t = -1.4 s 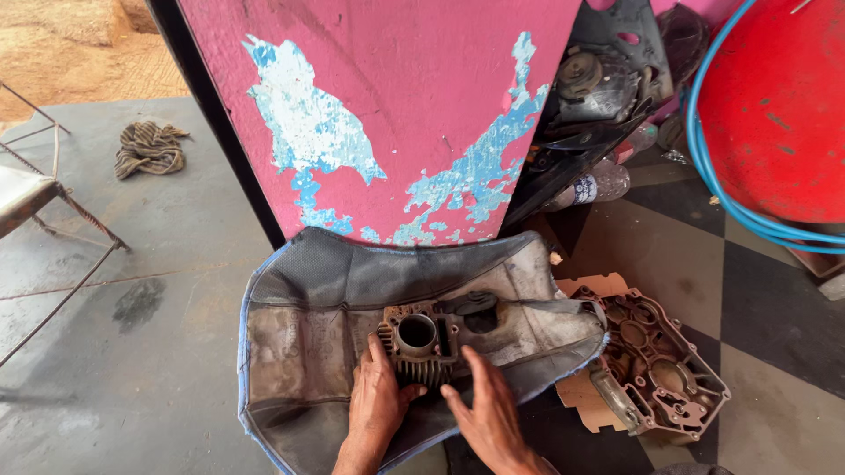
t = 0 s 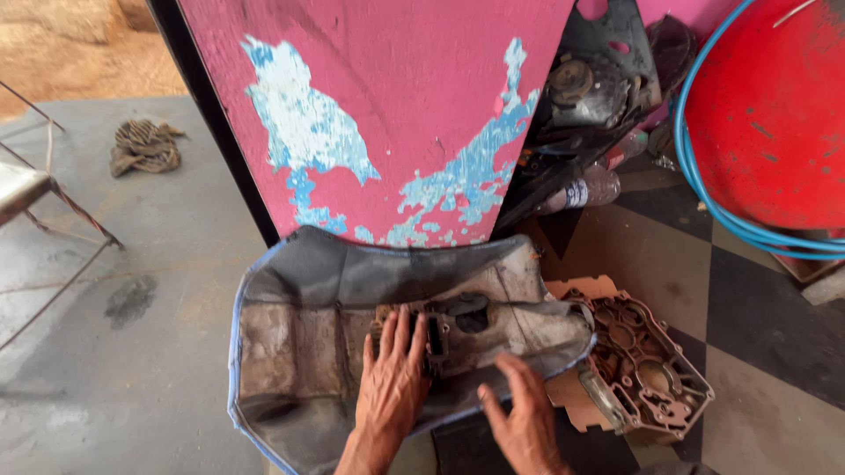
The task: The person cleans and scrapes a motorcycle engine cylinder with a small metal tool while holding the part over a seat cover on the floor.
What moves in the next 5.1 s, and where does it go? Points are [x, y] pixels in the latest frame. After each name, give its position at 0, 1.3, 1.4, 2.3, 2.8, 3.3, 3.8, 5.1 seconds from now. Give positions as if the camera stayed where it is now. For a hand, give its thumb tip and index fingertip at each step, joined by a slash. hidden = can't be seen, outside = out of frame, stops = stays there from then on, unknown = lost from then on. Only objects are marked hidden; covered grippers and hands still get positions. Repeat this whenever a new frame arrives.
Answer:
finned engine cylinder: [408, 339] [407, 342] [406, 342] [403, 336] [404, 341] [410, 353] [420, 363] [413, 361]
grey seat cover with blue trim: [379, 336] [379, 336] [379, 336] [379, 336] [379, 336] [392, 351] stops
long flat metal scraper: hidden hidden hidden [469, 437] [459, 406] [468, 425] [480, 441] [485, 420]
small thin metal blade: hidden outside outside [448, 366] hidden hidden hidden hidden
left hand: [430, 370]/[421, 307] [429, 380]/[356, 326] [430, 381]/[357, 323] [433, 368]/[350, 331] [433, 362]/[354, 331] [425, 374]/[381, 333] [442, 401]/[369, 339] [444, 404]/[365, 339]
right hand: [481, 385]/[499, 357] outside/[540, 473] outside/[532, 470] [445, 372]/[453, 359] [447, 326]/[436, 331] [434, 346]/[434, 348] [476, 392]/[472, 378] [440, 348]/[435, 335]

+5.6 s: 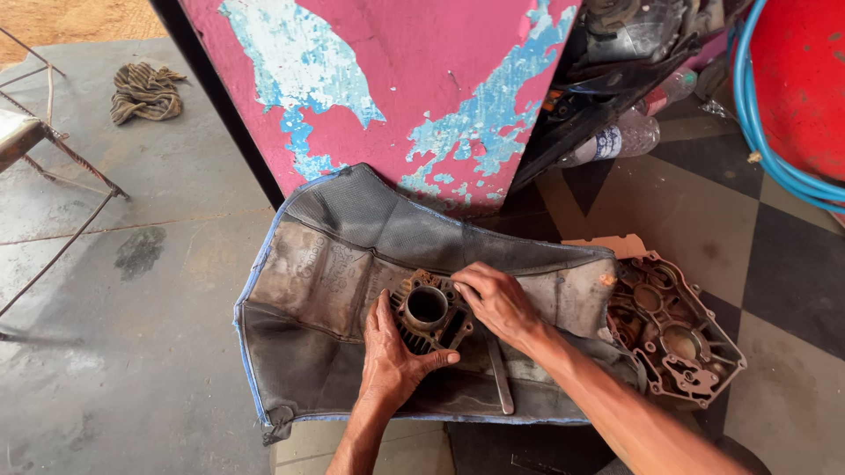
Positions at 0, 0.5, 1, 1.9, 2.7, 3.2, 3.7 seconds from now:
small thin metal blade: hidden hidden hidden [458, 291] [436, 278] [416, 267] hidden
left hand: [459, 360]/[381, 288] [455, 350]/[380, 285] [461, 352]/[383, 283] [462, 353]/[379, 283] [463, 349]/[400, 272] [434, 347]/[422, 287] [437, 352]/[416, 289]
right hand: [456, 285]/[455, 279] outside/[528, 461] [522, 441]/[530, 430] [461, 297]/[458, 288] [469, 289]/[467, 277] [425, 273]/[423, 263] [458, 285]/[455, 276]

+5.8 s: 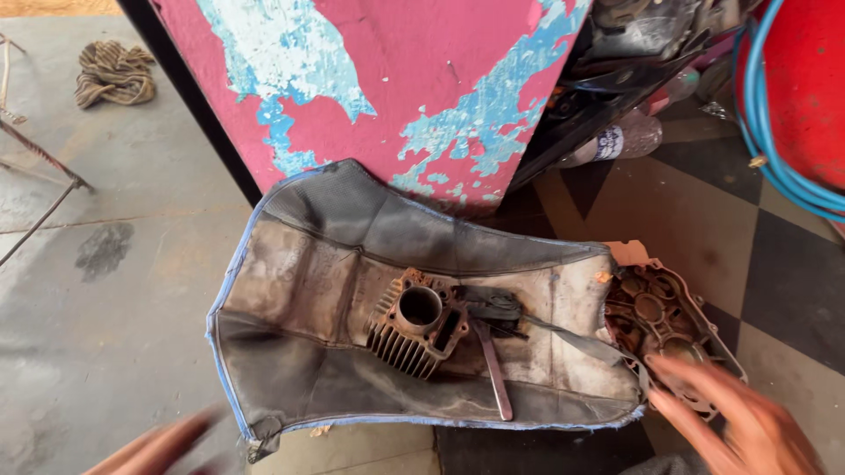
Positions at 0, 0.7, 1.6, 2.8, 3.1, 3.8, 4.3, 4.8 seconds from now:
long flat metal scraper: [494, 369] hidden hidden [484, 356] [487, 362] [492, 379] [490, 394] [490, 394]
dark cloth strap: [498, 305] [498, 305] [498, 305] [498, 305] [498, 305] [498, 305] [478, 311] [498, 307]
left hand: [289, 448]/[271, 379] [432, 368]/[400, 288] [433, 369]/[395, 281] [442, 358]/[353, 290] [443, 364]/[356, 291] [430, 366]/[362, 297] stops
right hand: [655, 407]/[654, 368] [430, 340]/[429, 293] [431, 326]/[438, 292] [472, 332]/[481, 312] [478, 333]/[488, 309] [502, 316]/[505, 301] [496, 311]/[493, 300] [522, 278]/[520, 280]

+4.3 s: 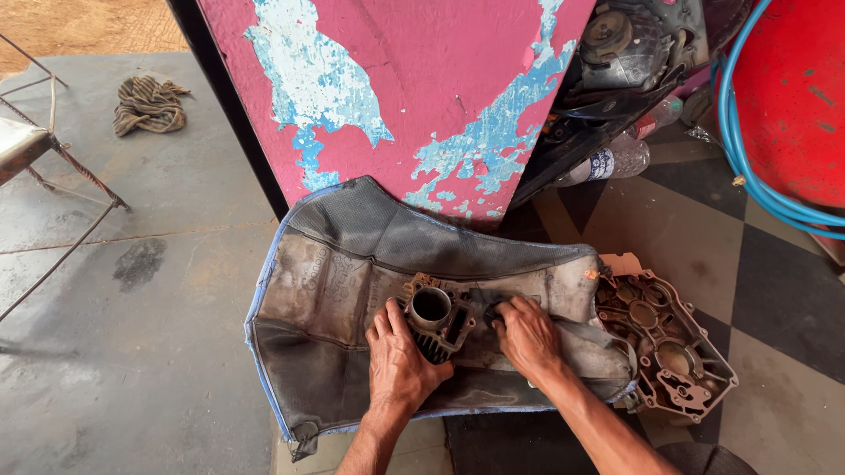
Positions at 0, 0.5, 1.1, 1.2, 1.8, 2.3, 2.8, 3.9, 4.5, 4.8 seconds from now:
small thin metal blade: hidden hidden [580, 260] [600, 248] hidden hidden hidden [508, 349] [443, 313] [465, 307]
dark cloth strap: [499, 306] [521, 299] [584, 293] [587, 286] [529, 312] [652, 234] [616, 224] [567, 327] [580, 310] [573, 333]
left hand: [448, 370]/[389, 298] [447, 367]/[389, 299] [448, 367]/[387, 300] [448, 366]/[389, 299] [449, 364]/[387, 298] [451, 369]/[390, 298] [449, 368]/[388, 297] [483, 368]/[468, 350] [433, 326]/[423, 348] [463, 317]/[471, 344]
right hand: [510, 316]/[507, 306] [534, 284]/[532, 286] [611, 256]/[616, 251] [627, 245]/[631, 242] [545, 288]/[537, 289] [664, 201]/[655, 193] [631, 188]/[620, 174] [517, 335]/[502, 310] [590, 277]/[587, 261] [567, 268]/[571, 255]

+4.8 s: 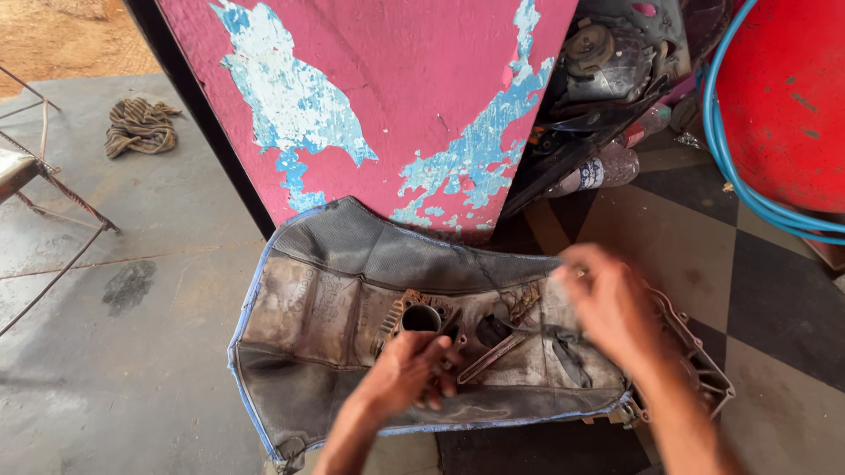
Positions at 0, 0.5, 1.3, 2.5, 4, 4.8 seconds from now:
left hand: [445, 335]/[455, 362] [454, 344]/[434, 346] [444, 379]/[374, 314] stops
right hand: [548, 282]/[552, 269] [475, 331]/[469, 325] [468, 327]/[462, 317] [452, 319]/[447, 311] [451, 314]/[453, 309] [453, 313]/[450, 303]

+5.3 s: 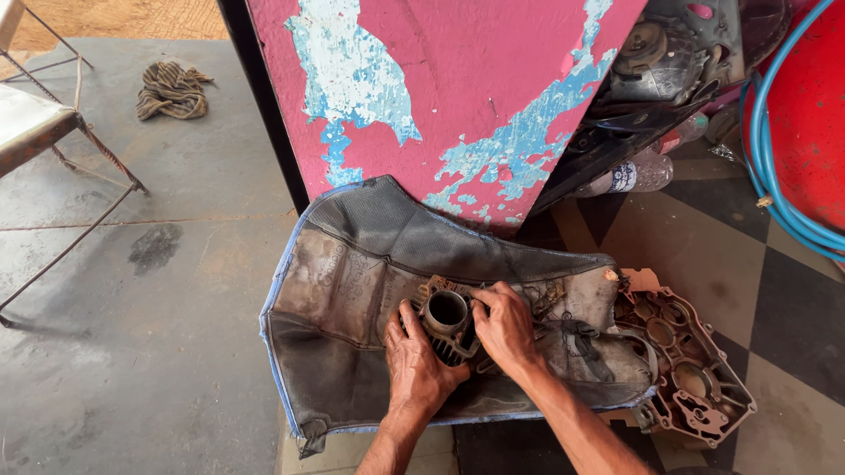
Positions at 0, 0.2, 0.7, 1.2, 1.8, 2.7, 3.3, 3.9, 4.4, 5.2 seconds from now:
small thin metal blade: [474, 294] [471, 297] [472, 298] [471, 298] [476, 302] [581, 290] hidden hidden hidden [475, 355]
right hand: [476, 305]/[475, 295] [475, 305]/[474, 295] [474, 312]/[473, 295] [475, 301]/[473, 300] [481, 295]/[484, 301] [576, 290]/[571, 286] [729, 314]/[728, 308] [780, 368]/[774, 369] [545, 340]/[537, 324] [495, 361]/[489, 357]

